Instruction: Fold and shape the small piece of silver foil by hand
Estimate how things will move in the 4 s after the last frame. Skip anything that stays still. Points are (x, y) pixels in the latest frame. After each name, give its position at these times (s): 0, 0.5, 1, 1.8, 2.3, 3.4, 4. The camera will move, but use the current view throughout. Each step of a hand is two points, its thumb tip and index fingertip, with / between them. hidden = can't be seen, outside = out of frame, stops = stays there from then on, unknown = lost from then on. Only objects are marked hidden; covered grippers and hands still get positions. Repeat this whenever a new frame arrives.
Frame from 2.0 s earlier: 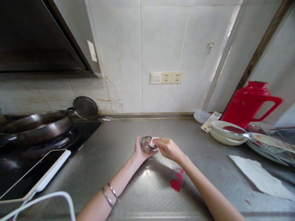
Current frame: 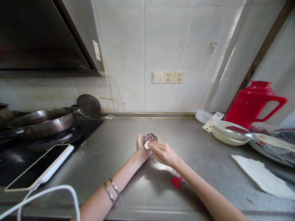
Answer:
small shiny faceted glass dish: (149, 141) (153, 140) (153, 145) (153, 147) (152, 148) (149, 141) (148, 141)
small folded white wipe: (147, 145) (145, 144) (152, 136) (148, 140) (147, 143) (155, 137) (155, 139)
left hand: (142, 134)/(151, 137) (144, 134)/(150, 139) (145, 135)/(156, 139) (147, 136)/(157, 141) (146, 135)/(155, 142) (142, 133)/(154, 136) (140, 133)/(150, 136)
right hand: (156, 148)/(147, 147) (151, 147)/(142, 145) (158, 138)/(151, 137) (155, 142)/(148, 141) (152, 144)/(146, 145) (161, 138)/(154, 137) (159, 141)/(153, 139)

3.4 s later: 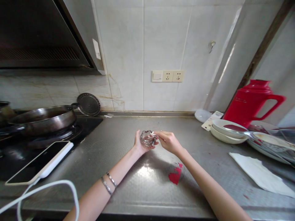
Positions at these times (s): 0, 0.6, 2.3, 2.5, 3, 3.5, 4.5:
small shiny faceted glass dish: (148, 139) (147, 138) hidden (152, 145) (152, 141) (146, 137) (149, 136)
small folded white wipe: (153, 134) (153, 136) (142, 141) (145, 139) (151, 134) (152, 135) (141, 145)
right hand: (160, 136)/(152, 135) (158, 138)/(151, 137) (149, 145)/(142, 141) (153, 141)/(145, 139) (158, 136)/(152, 134) (157, 138)/(152, 137) (149, 148)/(140, 145)

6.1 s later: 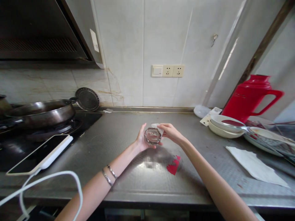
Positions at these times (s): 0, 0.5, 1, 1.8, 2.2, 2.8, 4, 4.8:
small shiny faceted glass dish: (153, 136) (153, 138) (156, 129) (150, 128) (151, 130) (152, 134) (154, 134) (154, 131)
small folded white wipe: (156, 126) (156, 128) (163, 122) (158, 121) (151, 124) (149, 128) (152, 127) (155, 123)
left hand: (147, 124)/(160, 132) (148, 124)/(161, 136) (160, 133)/(151, 121) (156, 137)/(150, 121) (152, 140)/(152, 124) (155, 141)/(155, 125) (156, 142)/(157, 127) (158, 142)/(155, 125)
right hand: (157, 126)/(156, 130) (154, 131)/(153, 132) (159, 124)/(160, 123) (158, 124)/(158, 125) (157, 128)/(151, 124) (156, 132)/(149, 128) (158, 130)/(151, 127) (159, 127)/(153, 124)

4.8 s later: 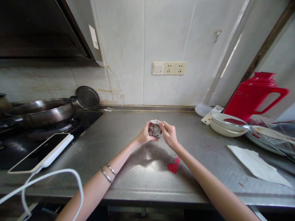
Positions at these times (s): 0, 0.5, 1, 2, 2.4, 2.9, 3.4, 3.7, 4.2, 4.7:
small folded white wipe: (155, 122) (155, 122) (156, 122) (157, 122) (158, 119) (157, 121) (157, 121) (157, 122) (152, 128) (153, 125)

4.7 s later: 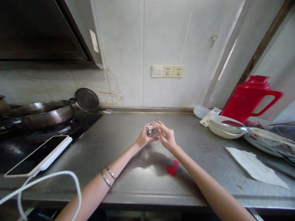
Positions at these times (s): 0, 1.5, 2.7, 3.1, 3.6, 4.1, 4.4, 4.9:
small folded white wipe: (152, 127) (154, 125) (150, 128) (151, 127) (150, 127) (154, 120) stops
left hand: (159, 138)/(154, 126) (158, 136)/(154, 125) (160, 135)/(156, 130) (158, 132)/(154, 127) (156, 130)/(153, 125) (152, 126)/(154, 127) (152, 127)/(156, 129) (158, 138)/(153, 122)
right hand: (157, 129)/(151, 126) (160, 127)/(155, 124) (159, 131)/(151, 127) (159, 130)/(152, 125) (158, 130)/(151, 126) (153, 133)/(152, 118) (151, 136)/(152, 120) (152, 131)/(151, 121)

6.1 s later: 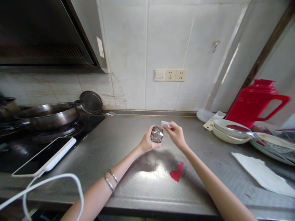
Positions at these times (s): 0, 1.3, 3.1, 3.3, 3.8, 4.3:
small folded white wipe: (165, 124) (160, 131) (153, 134) (155, 133) (159, 132) (159, 134)
left hand: (163, 145)/(157, 126) (163, 139)/(157, 129) (162, 144)/(156, 128) (163, 145)/(158, 129) (163, 145)/(158, 129) (162, 141)/(154, 128)
right hand: (163, 126)/(167, 131) (161, 132)/(155, 127) (159, 137)/(150, 133) (160, 136)/(152, 131) (162, 134)/(155, 129) (161, 135)/(154, 131)

